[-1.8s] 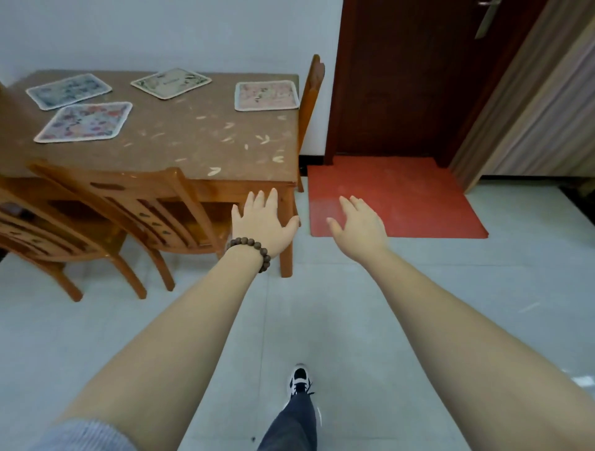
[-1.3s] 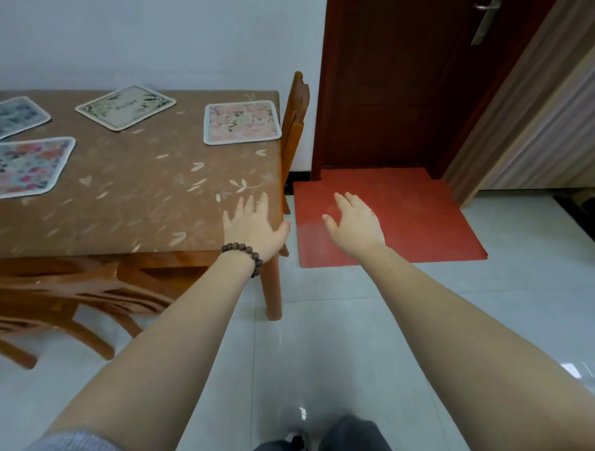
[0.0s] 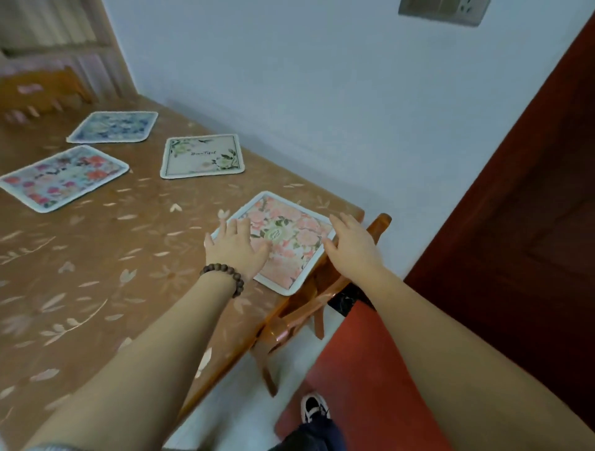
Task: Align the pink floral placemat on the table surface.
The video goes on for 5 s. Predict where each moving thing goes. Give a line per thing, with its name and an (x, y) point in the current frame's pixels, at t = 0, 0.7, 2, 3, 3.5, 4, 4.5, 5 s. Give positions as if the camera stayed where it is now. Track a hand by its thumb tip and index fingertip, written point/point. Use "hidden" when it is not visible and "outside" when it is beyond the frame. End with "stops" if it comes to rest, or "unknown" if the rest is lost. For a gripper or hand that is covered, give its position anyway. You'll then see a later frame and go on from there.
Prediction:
pink floral placemat: (275, 236) (275, 236) (275, 236) (261, 234) (258, 238) (253, 240) (256, 235) (265, 242)
left hand: (268, 238)/(247, 217) (260, 213)/(228, 205) (281, 251)/(255, 256) (258, 248)/(217, 255) (283, 255)/(249, 264) (240, 255)/(220, 259) (290, 263)/(237, 261) (294, 286)/(247, 267)
right hand: (325, 235)/(333, 212) (307, 186)/(301, 171) (298, 216)/(291, 208) (285, 214)/(275, 201) (270, 215)/(259, 202) (289, 226)/(283, 216) (306, 251)/(289, 218) (320, 258)/(299, 226)

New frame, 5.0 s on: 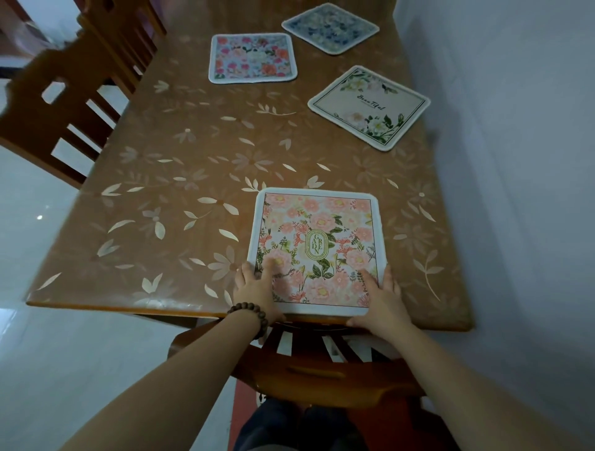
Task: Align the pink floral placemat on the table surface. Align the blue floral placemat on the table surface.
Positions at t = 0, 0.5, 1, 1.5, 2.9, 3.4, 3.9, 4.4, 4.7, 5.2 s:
left hand: (286, 315)/(268, 255) (289, 318)/(272, 264) (292, 317)/(272, 265) (291, 316)/(270, 266) (281, 266)/(255, 236) (186, 262)/(155, 242) (24, 268)/(2, 246) outside (32, 191)/(38, 162) (74, 128)/(90, 104)
right hand: (344, 319)/(364, 265) (346, 319)/(366, 266) (346, 320)/(367, 267) (347, 318)/(373, 264) (340, 256)/(350, 232) (244, 242)/(251, 218) (87, 243)/(108, 223) (34, 212)/(61, 195) (69, 183)/(96, 171) (103, 150)/(137, 150)

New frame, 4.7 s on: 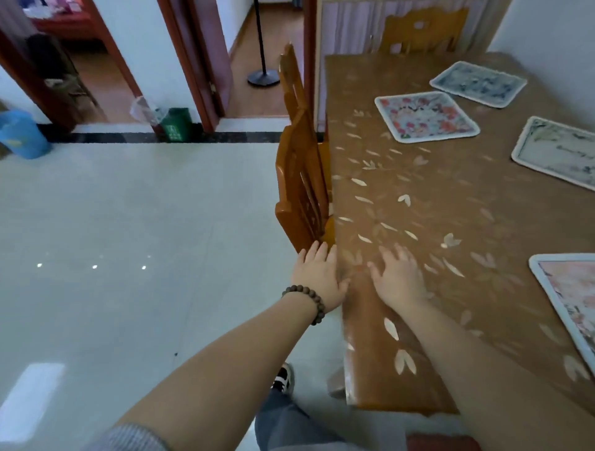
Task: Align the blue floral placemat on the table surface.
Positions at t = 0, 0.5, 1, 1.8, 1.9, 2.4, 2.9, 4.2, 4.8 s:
light blue placemat with pink roses: (426, 115) (426, 115) (426, 115) (426, 115) (426, 115) (426, 115) (423, 116) (428, 159) (403, 196)
left hand: (350, 272)/(334, 240) (363, 202)/(361, 177) (362, 158)/(371, 138) (371, 133)/(391, 121) (380, 136)/(400, 123) (392, 125)/(407, 114) (385, 110)/(398, 93) (390, 128)/(397, 128) (364, 155)/(373, 154)
right hand: (371, 260)/(381, 245) (403, 224)/(428, 221) (392, 185)/(416, 185) (385, 155)/(407, 159) (394, 157)/(414, 163) (408, 143)/(427, 149) (402, 126)/(421, 130) (405, 174)/(411, 175) (364, 226)/(368, 231)

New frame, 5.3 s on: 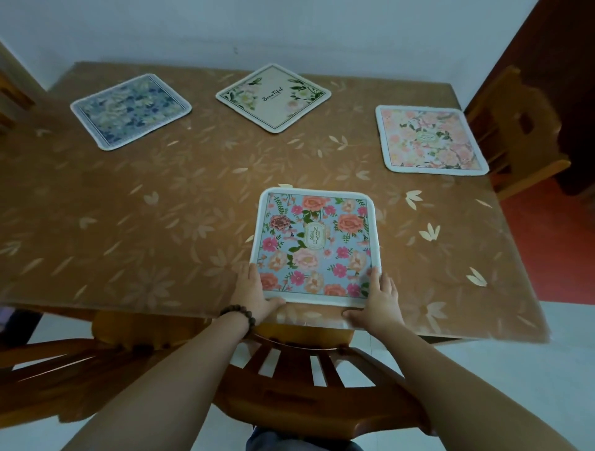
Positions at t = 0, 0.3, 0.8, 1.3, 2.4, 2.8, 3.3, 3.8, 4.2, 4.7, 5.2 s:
light blue placemat with pink roses: (316, 240) (311, 238) (303, 234) (305, 234) (309, 250) (311, 252) (302, 247) (302, 246) (311, 250) (314, 254) (316, 257)
left hand: (285, 297)/(256, 264) (280, 292)/(263, 282) (274, 280)/(263, 270) (268, 232)/(247, 207) (268, 246)/(257, 222) (274, 238)/(258, 204) (242, 248)/(226, 257) (273, 283)/(246, 247) (280, 301)/(258, 258) (281, 318)/(262, 266) (279, 318)/(263, 273)
right hand: (341, 309)/(379, 265) (354, 295)/(378, 251) (355, 270)/(383, 237) (302, 287)/(354, 261) (315, 271)/(357, 246) (308, 308)/(350, 264) (358, 281)/(371, 243) (319, 304)/(360, 257) (332, 314)/(364, 261) (339, 322)/(365, 269) (342, 322)/(368, 274)

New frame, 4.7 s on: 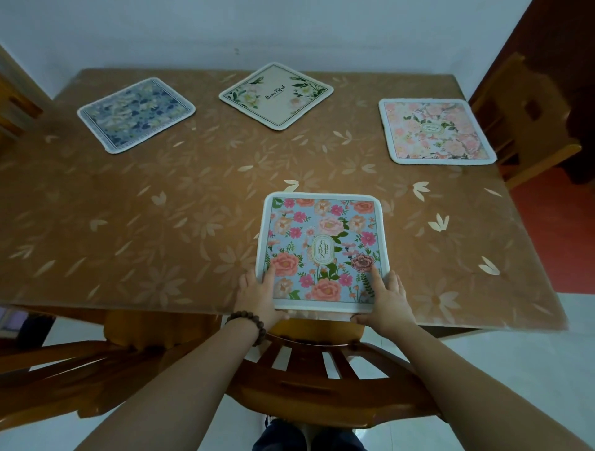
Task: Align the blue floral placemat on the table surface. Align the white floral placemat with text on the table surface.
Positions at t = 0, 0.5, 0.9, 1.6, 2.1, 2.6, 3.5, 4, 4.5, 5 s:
light blue placemat with pink roses: (322, 249) (324, 252) (324, 253) (330, 236) stops
left hand: (292, 313)/(271, 261) (290, 312)/(273, 268) (290, 313)/(274, 269) (291, 282)/(265, 259) (229, 281)/(191, 263) (79, 306)/(34, 293) outside outside outside outside/(12, 141)
right hand: (350, 314)/(375, 261) (354, 315)/(379, 266) (354, 316)/(379, 265) (362, 277)/(385, 249) (304, 264)/(315, 234) (167, 269)/(183, 239) (27, 263)/(62, 243) (31, 207)/(63, 194) (13, 202)/(45, 192) (21, 170)/(48, 159)

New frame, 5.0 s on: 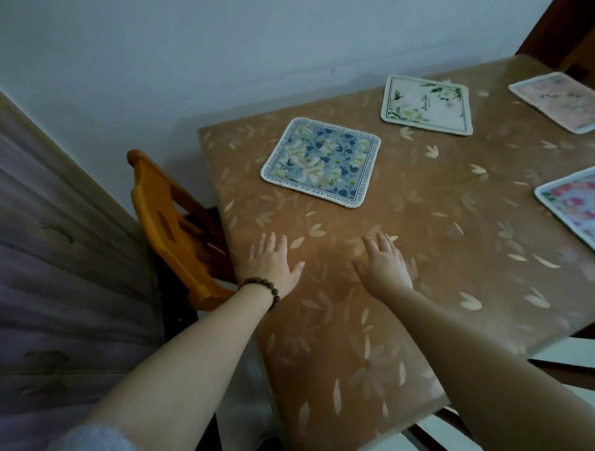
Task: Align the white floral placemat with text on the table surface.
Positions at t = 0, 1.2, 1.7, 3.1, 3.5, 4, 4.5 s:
blue and white floral placemat with lettered border: (322, 160) (321, 158) (333, 182) (421, 276) (427, 284) (421, 284) (426, 278)
left hand: (301, 258)/(281, 231) (298, 183)/(305, 175) (304, 214)/(304, 206) (486, 334)/(480, 350) (472, 328)/(440, 292) (411, 304)/(366, 269) (423, 326)/(386, 304)
right hand: (354, 256)/(366, 233) (356, 205)/(350, 191) (380, 235)/(372, 219) (512, 285)/(492, 270) (500, 307)/(499, 271) (474, 327)/(487, 291) (482, 287)/(480, 260)

